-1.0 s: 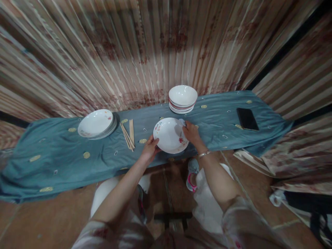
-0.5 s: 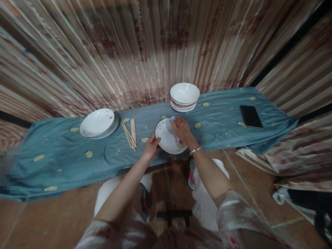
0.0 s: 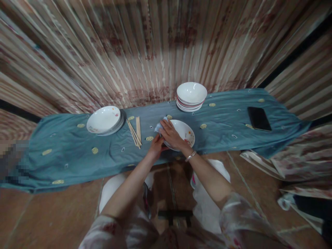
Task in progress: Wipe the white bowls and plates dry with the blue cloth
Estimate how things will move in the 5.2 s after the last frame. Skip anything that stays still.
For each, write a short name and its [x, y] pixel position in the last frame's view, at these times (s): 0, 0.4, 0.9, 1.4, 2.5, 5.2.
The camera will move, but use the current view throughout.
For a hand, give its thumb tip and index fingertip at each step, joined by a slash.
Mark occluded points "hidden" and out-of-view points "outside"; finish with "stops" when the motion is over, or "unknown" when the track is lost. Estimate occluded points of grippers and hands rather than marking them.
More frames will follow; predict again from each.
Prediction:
white plate with flower pattern: [177, 135] [178, 135] [179, 134] [188, 130] [200, 129] [201, 131]
blue cloth: [160, 127] [166, 140] [180, 150] [205, 131] [218, 127] [123, 129]
left hand: [167, 136]/[166, 132] [168, 136]/[167, 135] [168, 134]/[169, 131] [178, 131]/[177, 129] [192, 134]/[188, 130] [102, 130]/[90, 128]
right hand: [159, 130]/[158, 122] [164, 136]/[158, 132] [183, 149]/[173, 148] [208, 131]/[200, 129] [221, 127]/[217, 123] [119, 122]/[120, 118]

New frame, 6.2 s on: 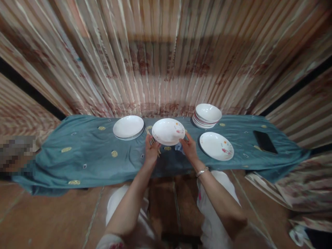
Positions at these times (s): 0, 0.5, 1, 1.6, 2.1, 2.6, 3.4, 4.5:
white plate with flower pattern: [169, 131] [177, 138] [176, 140] [175, 138] [177, 135] [179, 134] stops
blue cloth: [179, 147] [187, 156] [189, 158] [179, 140] [180, 144] [172, 145] [172, 128] [183, 144]
left hand: [158, 140]/[150, 133] [167, 145]/[164, 143] [167, 145]/[162, 142] [167, 142]/[163, 138] [167, 138]/[164, 134] [168, 137]/[164, 132] [170, 138]/[167, 132] [170, 137]/[167, 132]
right hand: [179, 139]/[180, 131] [187, 147]/[187, 141] [188, 148]/[188, 145] [181, 141]/[178, 135] [183, 146]/[178, 146] [174, 145]/[168, 144] [174, 136]/[169, 128] [186, 143]/[183, 147]

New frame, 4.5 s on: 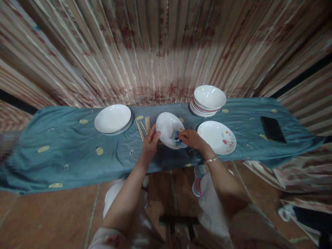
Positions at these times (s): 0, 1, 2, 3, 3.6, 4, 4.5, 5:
blue cloth: [177, 136] [164, 136] [170, 124] [169, 134] [166, 129] [169, 125] [177, 126] [177, 136]
right hand: [181, 136]/[177, 140] [169, 138]/[160, 134] [173, 131]/[168, 123] [172, 142]/[166, 137] [169, 135]/[164, 128] [171, 130]/[167, 123] [178, 131]/[174, 127] [181, 141]/[178, 141]

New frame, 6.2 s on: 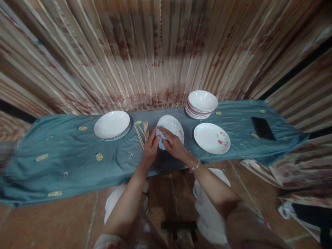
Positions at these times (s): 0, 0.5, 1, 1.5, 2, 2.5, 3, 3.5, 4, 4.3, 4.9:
blue cloth: [161, 139] [160, 138] [156, 123] [163, 119] [171, 124] [177, 132] [176, 140] [169, 150] [163, 139] [162, 129] [163, 138]
right hand: [163, 140]/[156, 128] [162, 141]/[158, 132] [159, 133]/[154, 123] [165, 125]/[162, 115] [173, 128]/[172, 119] [180, 136]/[177, 132] [179, 147]/[177, 148] [170, 151]/[165, 150] [159, 140]/[159, 137] [158, 131]/[159, 132] [159, 143]/[164, 145]

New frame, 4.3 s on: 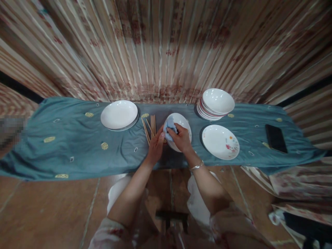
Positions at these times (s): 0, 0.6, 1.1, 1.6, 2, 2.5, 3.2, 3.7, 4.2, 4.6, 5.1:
blue cloth: [171, 127] [171, 136] [171, 126] [174, 124] [179, 126] [184, 137] [176, 140] [173, 133] [171, 129] [174, 126] [181, 133]
left hand: [164, 132]/[167, 125] [165, 132]/[166, 125] [170, 136]/[166, 124] stops
right hand: [167, 128]/[167, 129] [167, 141]/[171, 143] [171, 130]/[165, 127] [175, 125]/[171, 121] [182, 129]/[177, 124] [185, 138]/[184, 138] [173, 141]/[173, 140] [172, 136]/[169, 132] [175, 132]/[169, 125] [179, 130]/[173, 123] [184, 135]/[181, 133]

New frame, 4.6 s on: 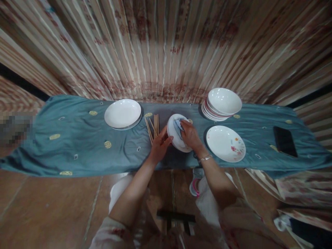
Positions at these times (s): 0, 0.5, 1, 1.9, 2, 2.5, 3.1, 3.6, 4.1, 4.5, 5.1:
white plate with flower pattern: [181, 133] [181, 133] [182, 133] [182, 132] [182, 132] [182, 133] [182, 133] [182, 133] [181, 133] [182, 134] [184, 141]
blue cloth: [178, 126] [184, 133] [186, 144] [176, 137] [176, 137] [176, 128] [185, 130] [186, 142] [182, 146] [186, 144] [188, 145]
left hand: [173, 137]/[170, 124] [173, 136]/[169, 124] [174, 137]/[170, 124] [174, 137]/[170, 124] [174, 137]/[170, 124] [174, 138]/[171, 124] [174, 137]/[170, 124] [175, 136]/[170, 124] [172, 135]/[169, 125] [171, 136]/[164, 125] [180, 150]/[179, 143]
right hand: [182, 130]/[177, 122] [188, 135]/[184, 133] [187, 145]/[188, 148] [177, 139]/[170, 133] [177, 138]/[169, 132] [179, 131]/[173, 121] [187, 134]/[182, 127] [188, 143]/[186, 143] [178, 153]/[178, 148] [184, 149]/[184, 150] [188, 151]/[192, 153]

